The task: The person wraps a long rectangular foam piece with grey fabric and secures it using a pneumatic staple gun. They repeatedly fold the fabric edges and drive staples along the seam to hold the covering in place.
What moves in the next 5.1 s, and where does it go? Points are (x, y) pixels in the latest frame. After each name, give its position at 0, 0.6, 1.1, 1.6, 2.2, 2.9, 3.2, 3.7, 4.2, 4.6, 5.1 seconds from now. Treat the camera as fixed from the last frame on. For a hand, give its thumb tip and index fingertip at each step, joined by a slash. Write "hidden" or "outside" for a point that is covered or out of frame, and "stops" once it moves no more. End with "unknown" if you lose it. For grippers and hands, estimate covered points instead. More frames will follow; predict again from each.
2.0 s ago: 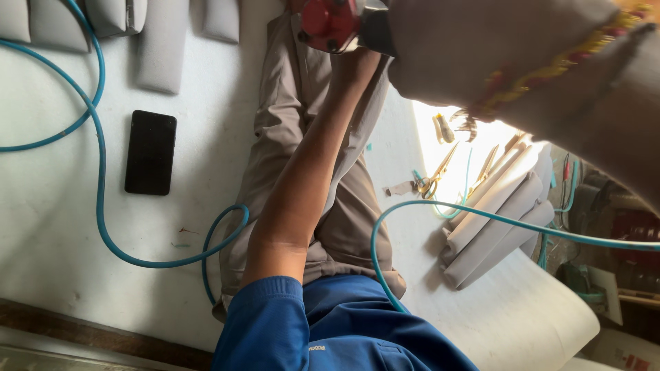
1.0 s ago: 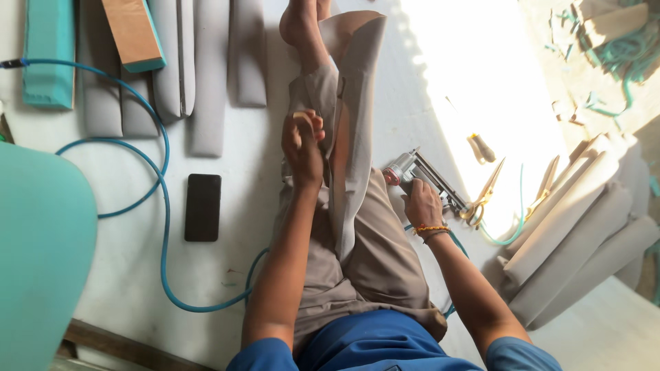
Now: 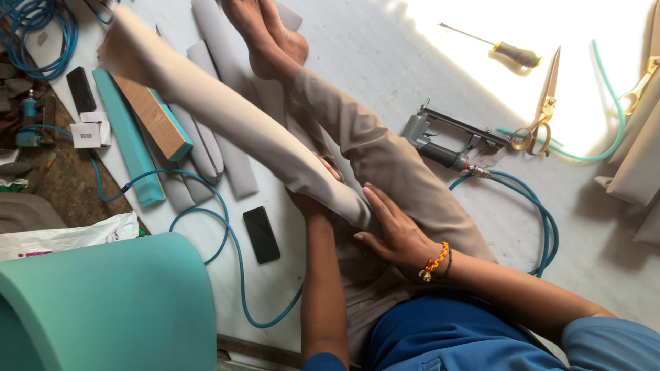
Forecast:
long foam piece wrapped in grey fabric: (242, 126) (278, 169) (364, 150) (336, 218) (330, 206) (344, 244) (342, 254) (329, 261) (330, 256) (325, 256) (324, 253)
left hand: (283, 165)/(305, 153) (249, 211)/(244, 177) (405, 312)/(415, 298) (333, 193)/(321, 154) (321, 191)/(315, 152) (335, 203)/(334, 178) (341, 201)/(338, 181) (320, 210)/(316, 191) (302, 188)/(311, 172) (299, 187)/(309, 172) (290, 187)/(305, 173)
right hand: (359, 237)/(366, 187) (399, 98)/(403, 66) outside (331, 100)/(337, 93) (329, 108)/(333, 87) (340, 183)/(343, 167) (343, 191)/(343, 177) (328, 218)/(334, 196) (327, 225)/(335, 195) (324, 232)/(330, 199) (318, 192)/(324, 188)

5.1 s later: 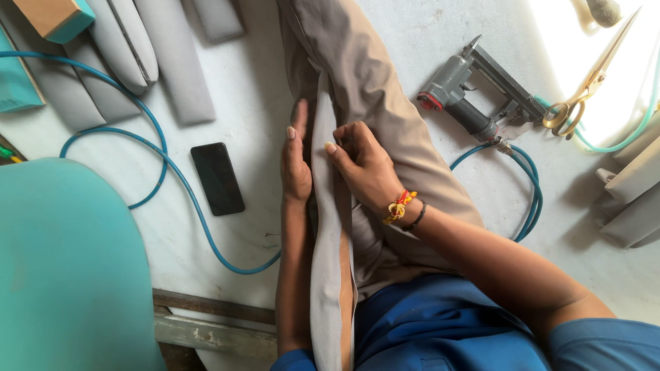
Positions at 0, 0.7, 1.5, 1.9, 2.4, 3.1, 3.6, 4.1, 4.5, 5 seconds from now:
grey and red pneumatic staple gun: (476, 93) (476, 93) (476, 93) (476, 93) (476, 93) (503, 71) (407, 80) (388, 94) (417, 75) (396, 105)
long foam piece wrapped in grey fabric: (332, 232) (335, 217) (334, 215) (338, 213) (340, 214) (336, 207) (333, 208) (335, 205) stops
left hand: (286, 130)/(303, 102) (315, 126)/(317, 93) (321, 112)/(323, 84) (346, 123)/(340, 84) (342, 129)/(340, 87) (325, 132)/(320, 91) (328, 143)/(326, 102) (325, 143)/(328, 108) (325, 141)/(329, 106) (330, 147)/(338, 117)
right hand: (331, 147)/(337, 139) (342, 141)/(342, 122) (346, 144)/(345, 121) (347, 143)/(347, 120) (450, 101)/(449, 82) (488, 89)/(516, 61) (425, 111)/(433, 98) (403, 115)/(403, 107) (428, 94)/(423, 93) (410, 131)/(406, 125)

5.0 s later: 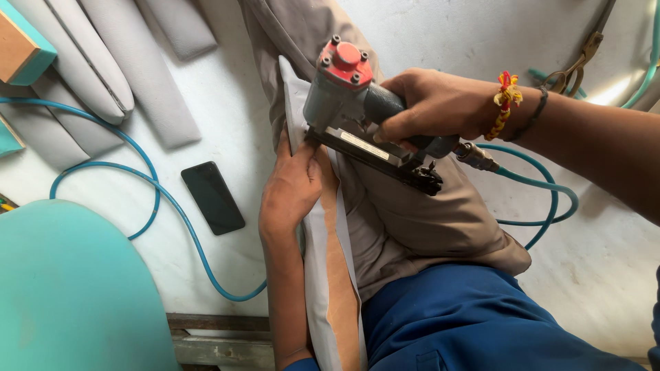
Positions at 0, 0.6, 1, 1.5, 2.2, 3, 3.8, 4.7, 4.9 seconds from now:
grey and red pneumatic staple gun: (369, 113) (481, 10) (459, 9) (437, 19) (437, 19) (437, 19) (431, 14) (383, 105) (373, 107)
long foam piece wrapped in grey fabric: (326, 218) (315, 210) (298, 126) (321, 224) (315, 217) (314, 213) (322, 207) stops
left hand: (311, 161)/(317, 129) (302, 152)/(306, 109) (297, 118)/(271, 74) (296, 126)/(266, 92) (267, 166)/(277, 130) (307, 154)/(278, 112) (308, 157)/(295, 110) (301, 161)/(286, 116) (302, 162)/(286, 116)
right hand: (385, 141)/(383, 133) (459, 45)/(472, 1) (440, 40)/(439, 22) (313, 199)/(306, 138) (307, 204)/(300, 146) (312, 200)/(306, 150) (401, 50)/(425, 31) (404, 142)/(390, 129) (399, 142)/(376, 132)

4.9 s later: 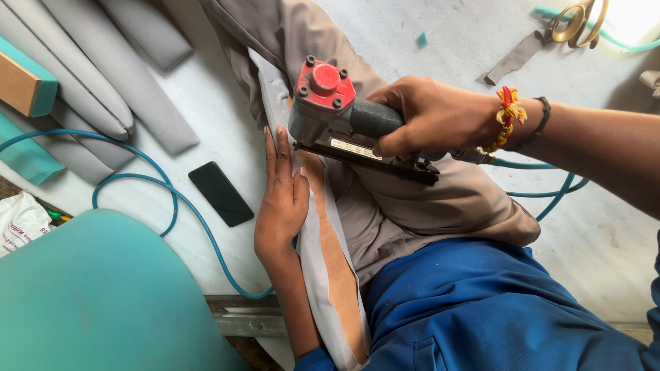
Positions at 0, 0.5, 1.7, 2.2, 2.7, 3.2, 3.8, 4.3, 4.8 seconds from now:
grey and red pneumatic staple gun: (356, 118) (354, 119) (435, 23) (425, 45) stops
long foam piece wrapped in grey fabric: (318, 211) (318, 214) (301, 221) (306, 227) (299, 226) (306, 212) (306, 202) (301, 212) (307, 216)
left hand: (298, 171)/(278, 127) (301, 173)/(278, 127) (313, 226)/(274, 169) (318, 245)/(279, 185) (310, 250)/(276, 179) (321, 240)/(281, 175) (309, 228)/(282, 167) (304, 238)/(271, 165) (315, 235)/(276, 164)
right hand: (385, 153)/(364, 141) (375, 148)/(360, 135) (422, 62)/(427, 20) (316, 211)/(299, 172) (312, 236)/(288, 198) (323, 233)/(303, 190) (423, 70)/(445, 39) (311, 231)/(280, 168) (321, 226)/(293, 170)

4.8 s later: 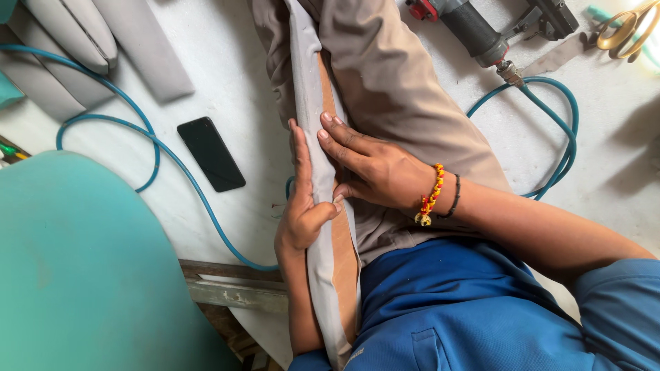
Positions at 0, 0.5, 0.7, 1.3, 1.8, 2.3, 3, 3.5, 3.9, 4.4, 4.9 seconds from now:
grey and red pneumatic staple gun: (487, 21) (487, 21) (473, 8) (487, 75) (378, 131) (399, 113) (601, 54) (420, 138) (428, 117) (431, 136) (478, 91)
long foam piece wrapped in grey fabric: (326, 185) (331, 175) (327, 181) (322, 187) (326, 180) (323, 181) (343, 180) (331, 181) (328, 179) (334, 178) (334, 172)
left hand: (330, 207)/(296, 124) (336, 175)/(313, 127) (331, 174)/(306, 128) (330, 177)/(315, 133) (330, 183)/(326, 143) (334, 182)/(329, 137) (357, 204)/(309, 143) (337, 208)/(304, 144) (337, 195)/(317, 146) (343, 197)/(337, 153) (341, 197)/(339, 146)

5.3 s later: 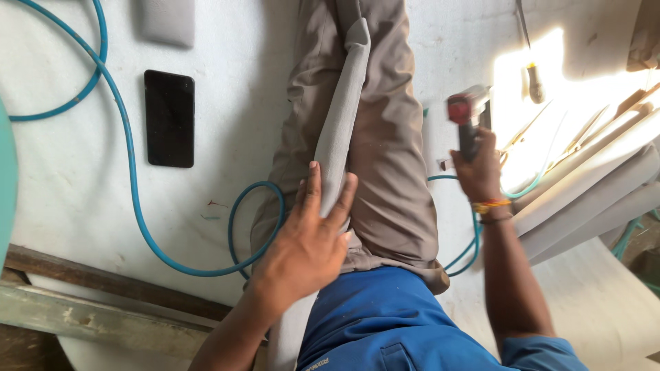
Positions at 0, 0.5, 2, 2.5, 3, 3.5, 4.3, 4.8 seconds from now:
grey and red pneumatic staple gun: (470, 122) (447, 131) (447, 131) (447, 131) (447, 131) (447, 131) (445, 136) (498, 140)
long foam piece wrapped in grey fabric: (325, 191) (321, 194) (331, 181) (330, 169) (330, 164) (332, 166) (331, 153) (335, 145)
left hand: (346, 232)/(343, 173) (331, 250)/(305, 184) (309, 236)/(308, 177) (333, 203)/(318, 142) (330, 192)/(313, 130) (329, 187)/(323, 131) (322, 184)/(333, 140) (329, 180)/(336, 141)
right hand: (453, 152)/(478, 131) (451, 142)/(440, 124) (352, 170)/(349, 165) (337, 158)/(339, 160) (333, 151)/(340, 159) (335, 150)/(340, 155) (427, 164)/(449, 159) (498, 163)/(521, 139)

